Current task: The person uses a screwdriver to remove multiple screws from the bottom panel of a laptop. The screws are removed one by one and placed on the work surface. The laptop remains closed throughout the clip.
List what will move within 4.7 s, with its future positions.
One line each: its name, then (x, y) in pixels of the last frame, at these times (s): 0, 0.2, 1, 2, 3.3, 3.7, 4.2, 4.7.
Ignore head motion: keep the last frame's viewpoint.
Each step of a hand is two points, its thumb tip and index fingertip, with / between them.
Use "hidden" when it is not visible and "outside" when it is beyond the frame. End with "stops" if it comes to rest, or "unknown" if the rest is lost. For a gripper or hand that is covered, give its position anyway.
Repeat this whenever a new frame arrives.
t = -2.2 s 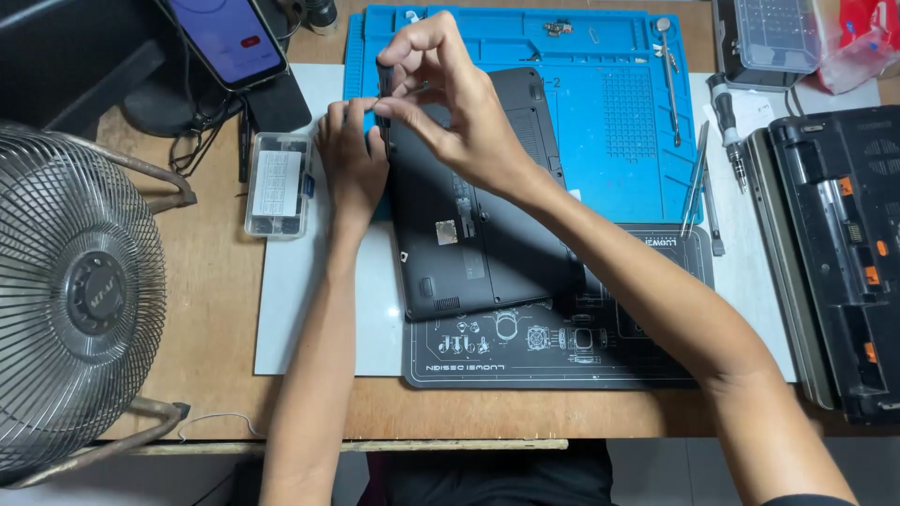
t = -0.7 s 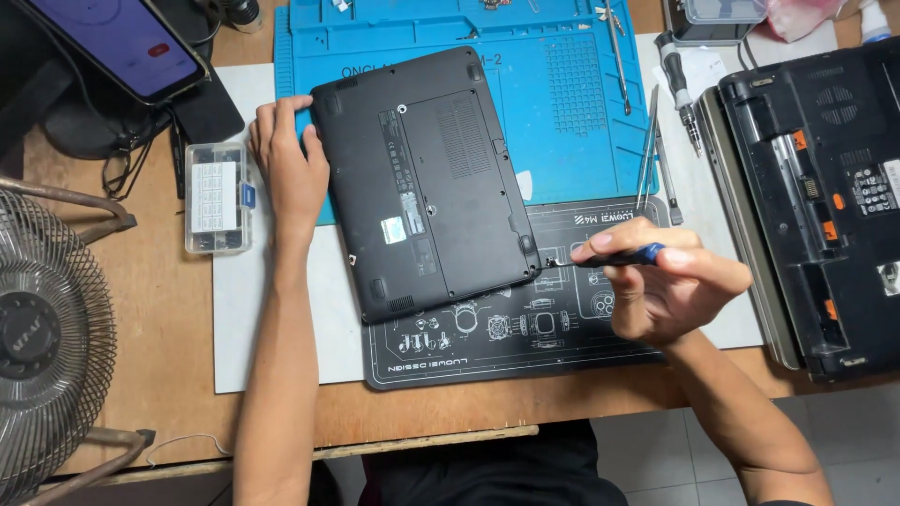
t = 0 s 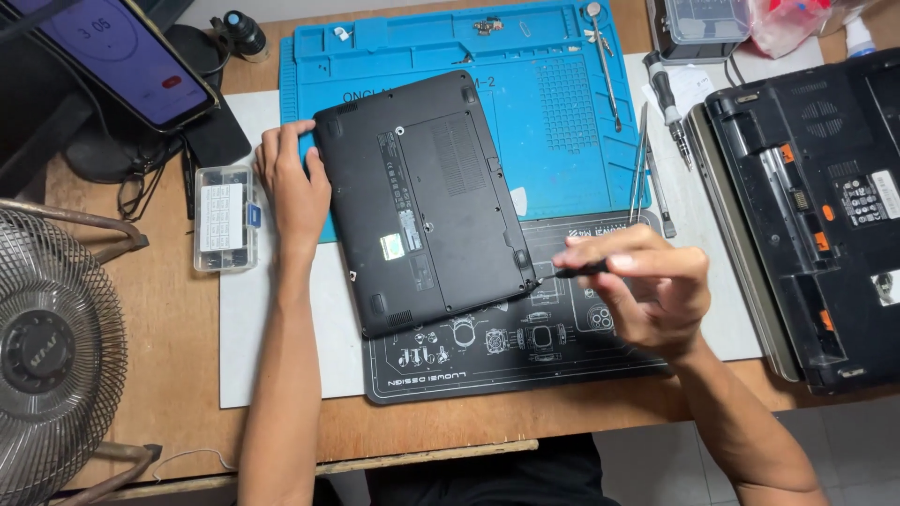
black precision screwdriver with blue cap: (582, 270) (579, 274) (582, 261) (526, 239) (470, 305) (448, 310) stops
right hand: (583, 279)/(617, 265) (589, 281)/(619, 273) (606, 265)/(645, 247) (528, 245)/(545, 207) (469, 318)/(492, 299) (447, 322)/(464, 311) (455, 312)/(455, 298) (450, 308)/(455, 298)

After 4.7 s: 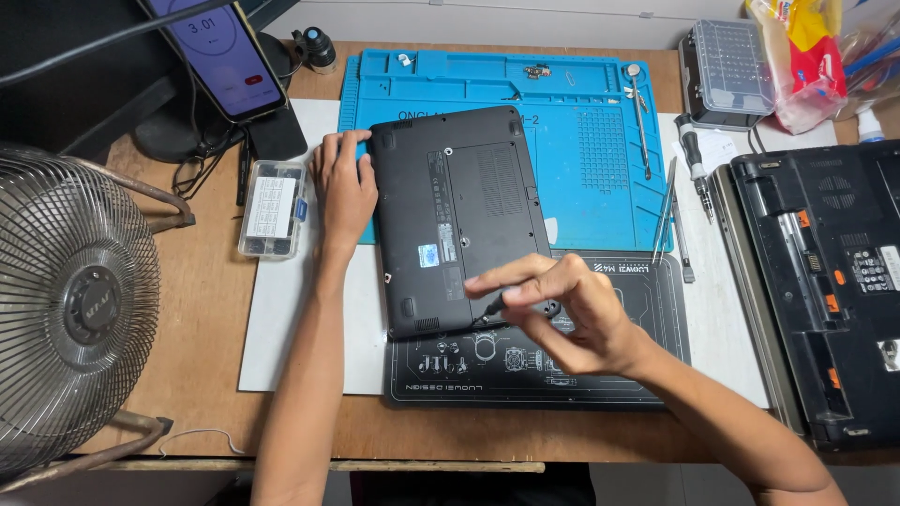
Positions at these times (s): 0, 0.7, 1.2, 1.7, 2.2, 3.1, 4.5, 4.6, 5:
black precision screwdriver with blue cap: (495, 308) (501, 318) (476, 332) (496, 310) (482, 304) (575, 207) (580, 161) stops
right hand: (500, 309)/(509, 299) (495, 336)/(516, 315) (505, 342)/(486, 343) (520, 317)/(517, 308) (497, 315)/(497, 297) (595, 206)/(661, 176) (575, 159)/(626, 127) (576, 152)/(612, 117) (588, 149)/(624, 124)

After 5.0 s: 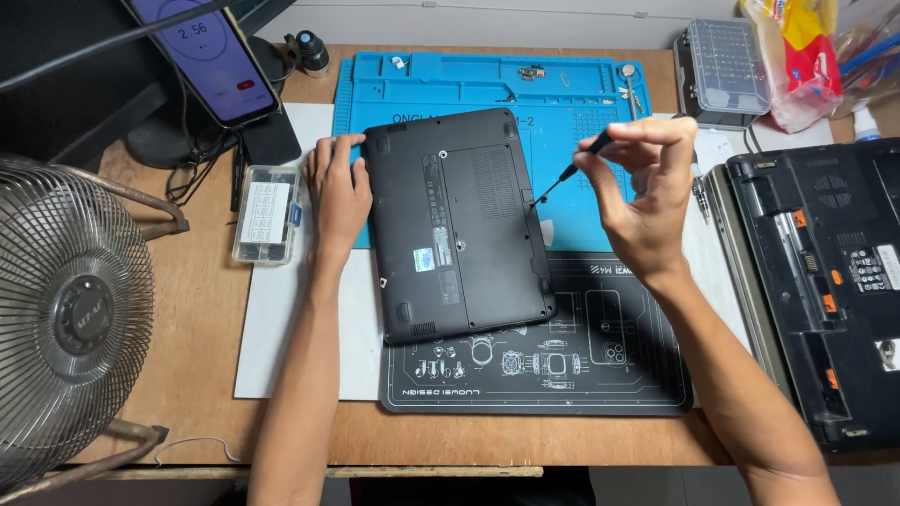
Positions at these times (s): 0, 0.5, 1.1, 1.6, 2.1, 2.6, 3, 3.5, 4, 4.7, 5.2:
black precision screwdriver with blue cap: (574, 167) (574, 167) (571, 166) (570, 114) (540, 52) (527, 47) (534, 44) stops
right hand: (581, 152)/(617, 127) (587, 146)/(618, 123) (577, 153)/(609, 126) (578, 98)/(619, 48) (552, 36)/(581, 3) (528, 35)/(552, 0) (544, 28)/outside (548, 24)/outside (540, 17)/outside (550, 13)/outside (542, 16)/(576, 1)

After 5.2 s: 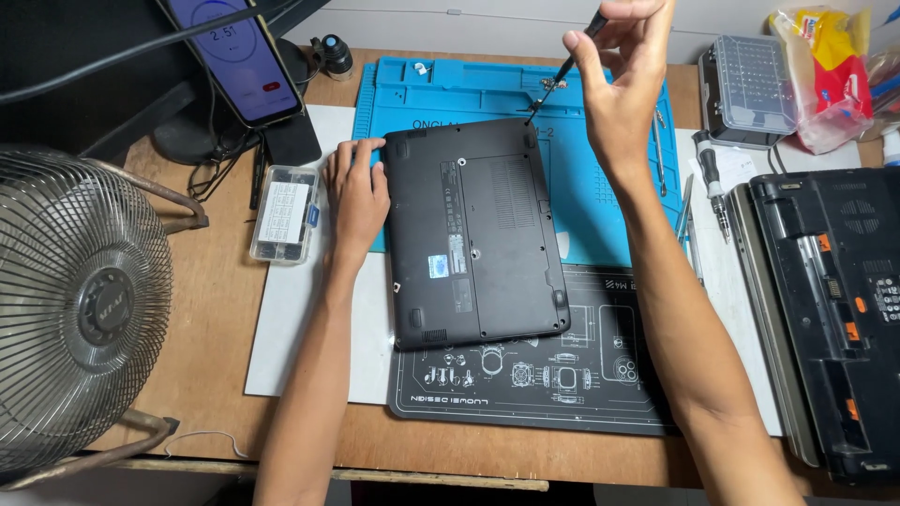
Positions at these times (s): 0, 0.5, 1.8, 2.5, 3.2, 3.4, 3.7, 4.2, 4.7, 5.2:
black precision screwdriver with blue cap: (568, 63) (567, 56) (566, 61) (566, 59) (395, 171) (373, 169) (362, 164) (371, 154) (372, 148) (377, 138)
left hand: (375, 164)/(383, 146) (376, 164)/(383, 146) (376, 165)/(384, 146) (376, 165)/(384, 146) (350, 168)/(382, 139) (355, 161)/(380, 138) (357, 164)/(381, 140) (363, 166)/(382, 139) stops
right hand: (573, 31)/(609, 18) (582, 29)/(604, 7) (574, 36)/outside (588, 28)/outside (407, 165)/(417, 133) (384, 162)/(386, 134) (373, 158)/(374, 129) (363, 157)/(375, 121) (369, 141)/(383, 118) (380, 132)/(382, 103)

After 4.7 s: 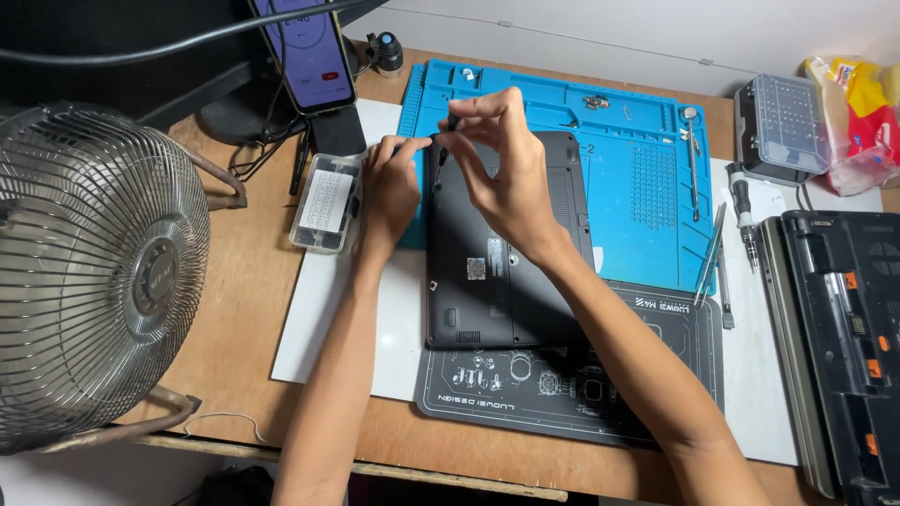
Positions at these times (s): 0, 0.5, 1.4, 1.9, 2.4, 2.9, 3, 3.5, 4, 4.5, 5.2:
black precision screwdriver with blue cap: (446, 145) (452, 135) (447, 139) (448, 140) (443, 138) (449, 136) (467, 123) (558, 120) (548, 120) (544, 126) (553, 121)
right hand: (443, 137)/(463, 117) (454, 130)/(463, 103) (435, 146)/(450, 109) (443, 143)/(462, 120) (434, 147)/(454, 118) (441, 144)/(460, 112) (461, 125)/(485, 92) (573, 109)/(606, 85) (555, 111)/(585, 83) (543, 114)/(583, 93) (557, 105)/(598, 83)

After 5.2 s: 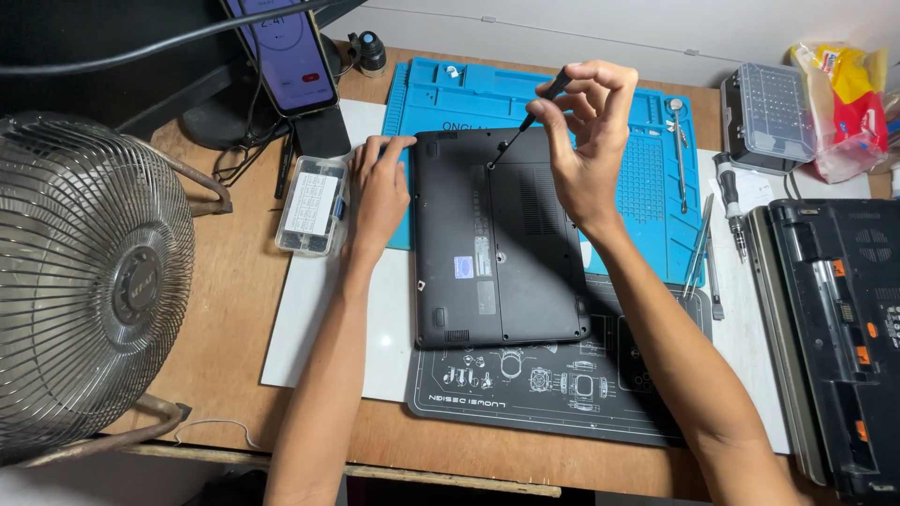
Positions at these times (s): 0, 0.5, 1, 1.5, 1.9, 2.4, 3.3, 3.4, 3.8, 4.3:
black precision screwdriver with blue cap: (532, 117) (610, 94) (597, 106) (543, 156) (522, 197) (553, 197) (530, 234) stops
right hand: (535, 101)/(574, 77) (633, 69)/(663, 40) (597, 80)/(641, 56) (547, 138)/(587, 100) (523, 186)/(549, 147) (572, 175)/(608, 139) (531, 227)/(557, 207) (532, 223)/(563, 197) (540, 232)/(567, 212) (541, 231)/(566, 211)

